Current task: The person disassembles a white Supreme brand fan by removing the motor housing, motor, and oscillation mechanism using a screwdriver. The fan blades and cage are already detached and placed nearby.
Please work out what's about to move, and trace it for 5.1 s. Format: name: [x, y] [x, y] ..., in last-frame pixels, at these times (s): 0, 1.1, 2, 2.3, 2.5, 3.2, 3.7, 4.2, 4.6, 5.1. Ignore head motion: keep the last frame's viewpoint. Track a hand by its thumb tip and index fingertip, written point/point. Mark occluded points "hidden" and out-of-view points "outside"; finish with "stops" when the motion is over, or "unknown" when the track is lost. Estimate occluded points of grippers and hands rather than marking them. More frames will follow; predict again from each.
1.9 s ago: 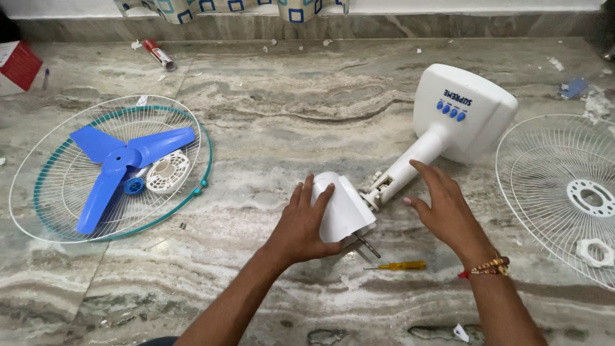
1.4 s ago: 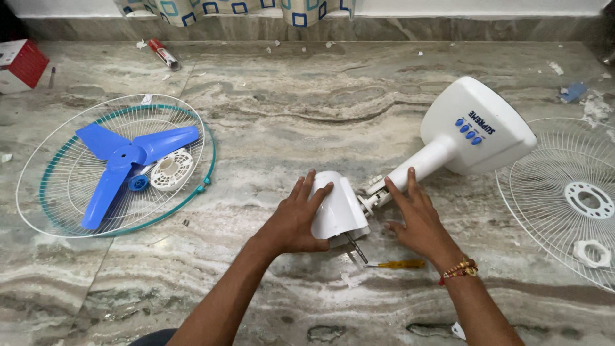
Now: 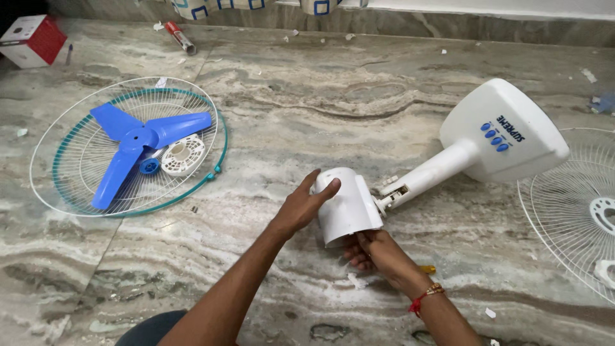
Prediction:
left hand: [338, 184]/[316, 172] [342, 191]/[328, 185] [331, 181]/[312, 175] [329, 178]/[313, 172] [329, 179]/[317, 176] [335, 182]/[321, 184] [332, 178]/[314, 193] [337, 190]/[323, 182] [332, 182]/[315, 199] [334, 184]/[317, 193]
right hand: [359, 231]/[348, 243] [372, 240]/[364, 246] [372, 238]/[363, 250] [370, 237]/[360, 248] [369, 238]/[361, 250] [373, 238]/[360, 241] [378, 237]/[364, 244] [380, 237]/[367, 245] [381, 234]/[366, 241] [384, 236]/[371, 243]

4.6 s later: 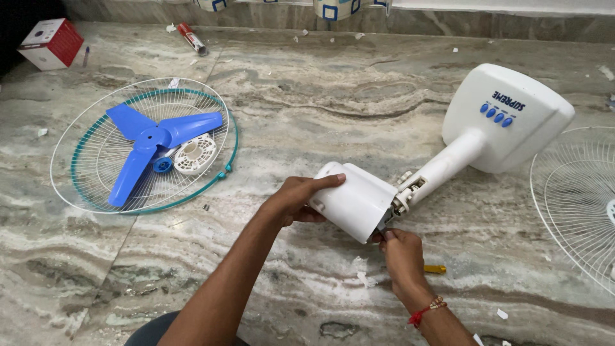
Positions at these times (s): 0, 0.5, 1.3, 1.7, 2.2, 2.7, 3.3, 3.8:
white motor housing cover: [354, 201] [353, 202] [353, 200] [349, 201] [354, 197] [356, 198] [350, 186] [345, 188]
white Supreme fan stand with motor: [458, 153] [457, 152] [465, 152] [460, 153] [465, 154] [466, 153] [479, 170] [469, 170]
left hand: [339, 180]/[322, 197] [341, 181]/[324, 191] [340, 185]/[314, 182] [332, 190]/[308, 172] [379, 224]/[332, 169] [373, 239]/[339, 174] [346, 228]/[348, 157] [346, 220]/[330, 151]
right hand: [387, 232]/[372, 239] [391, 235]/[377, 241] [390, 232]/[380, 242] [387, 232]/[377, 243] [434, 209]/[453, 204] [419, 193]/[414, 193] [407, 197]/[410, 196] [403, 206]/[398, 205]

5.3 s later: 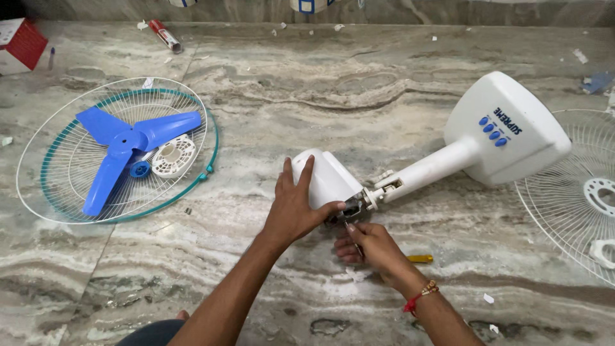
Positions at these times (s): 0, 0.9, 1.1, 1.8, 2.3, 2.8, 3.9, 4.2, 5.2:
white motor housing cover: [327, 181] [319, 179] [316, 178] [304, 174] [304, 166] [299, 162] [299, 159] stops
left hand: [346, 208]/[309, 155] [331, 213]/[296, 154] [329, 211]/[295, 152] [318, 197]/[277, 150] [309, 188]/[285, 150] [305, 181]/[290, 156] [293, 214]/[289, 208] [293, 204]/[288, 203] [309, 178]/[290, 155]
right hand: [350, 226]/[340, 238] [353, 239]/[346, 249] [354, 238]/[347, 248] [359, 241]/[354, 250] [360, 246]/[354, 255] [364, 236]/[367, 234] [373, 268]/[377, 274] [373, 265]/[374, 260] [409, 198]/[404, 201]

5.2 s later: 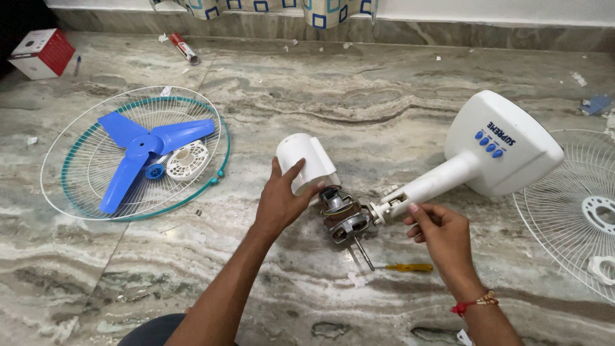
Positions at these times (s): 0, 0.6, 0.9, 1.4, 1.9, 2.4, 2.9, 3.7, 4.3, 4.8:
white motor housing cover: [307, 164] [291, 171] [283, 161] [268, 147] [307, 174] [368, 202] [372, 200] [370, 196] [371, 200] [378, 196]
left hand: [319, 186]/[300, 163] [293, 162]/[266, 179] [290, 153]/[269, 158] [258, 150]/[260, 149] [272, 195]/[298, 177] [326, 219]/[355, 202] [338, 216]/[357, 204] [330, 192]/[345, 191] [338, 202]/[349, 200] [317, 194]/[323, 164]
right hand: [415, 208]/[410, 211] [397, 214]/[391, 220] [395, 217]/[390, 223] [408, 228]/[403, 231] [426, 241]/[418, 232] [430, 240]/[383, 231] [427, 233]/[378, 223] [426, 219]/[387, 220] [428, 218]/[389, 219] [421, 233]/[426, 199]

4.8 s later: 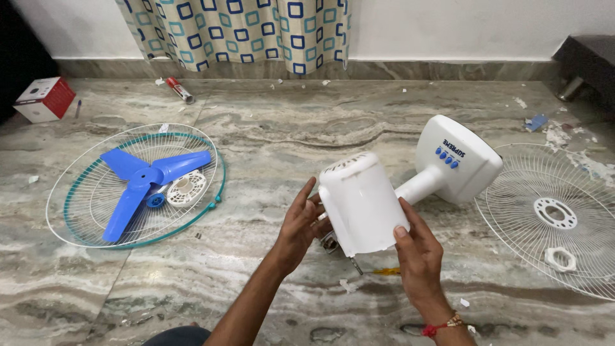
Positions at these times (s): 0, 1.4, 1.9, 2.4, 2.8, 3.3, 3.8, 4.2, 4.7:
white motor housing cover: [362, 204] [340, 218] [351, 205] [439, 180] [584, 174] [559, 176] [528, 170] [518, 175] [516, 176]
left hand: [311, 201]/[313, 180] [323, 207]/[311, 187] [294, 195]/[296, 185] [278, 183]/[282, 176] [279, 182]/[284, 177] [282, 178]/[290, 176] [285, 178]/[294, 178] [289, 180]/[299, 178] [291, 182]/[301, 180]
right hand: [399, 228]/[401, 203] [371, 248]/[370, 221] [382, 236]/[382, 219] [452, 229]/[477, 196] [595, 214]/outside [577, 194]/[601, 198] [543, 177]/[561, 188] [524, 183]/[546, 193] [525, 186]/[542, 195]

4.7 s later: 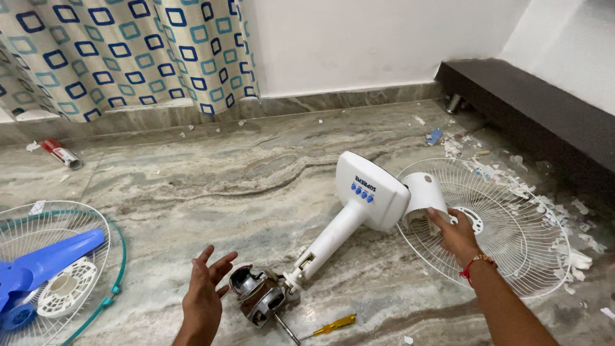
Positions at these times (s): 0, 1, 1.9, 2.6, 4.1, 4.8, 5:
white Supreme fan stand with motor: [346, 221] [346, 221] [346, 221] [346, 221] [328, 248] [322, 249] [322, 249]
left hand: [194, 260]/[212, 248] [214, 258]/[223, 261] [196, 280]/[189, 286] [200, 276]/[203, 281] [178, 274]/[193, 287] [178, 274]/[192, 291] [178, 285]/[186, 279]
right hand: [429, 211]/[446, 214] [379, 249]/[389, 235] [336, 266]/[338, 265] [330, 257]/[331, 251] [295, 268]/[297, 270] [328, 303]/[334, 291] [328, 326]/[336, 310]

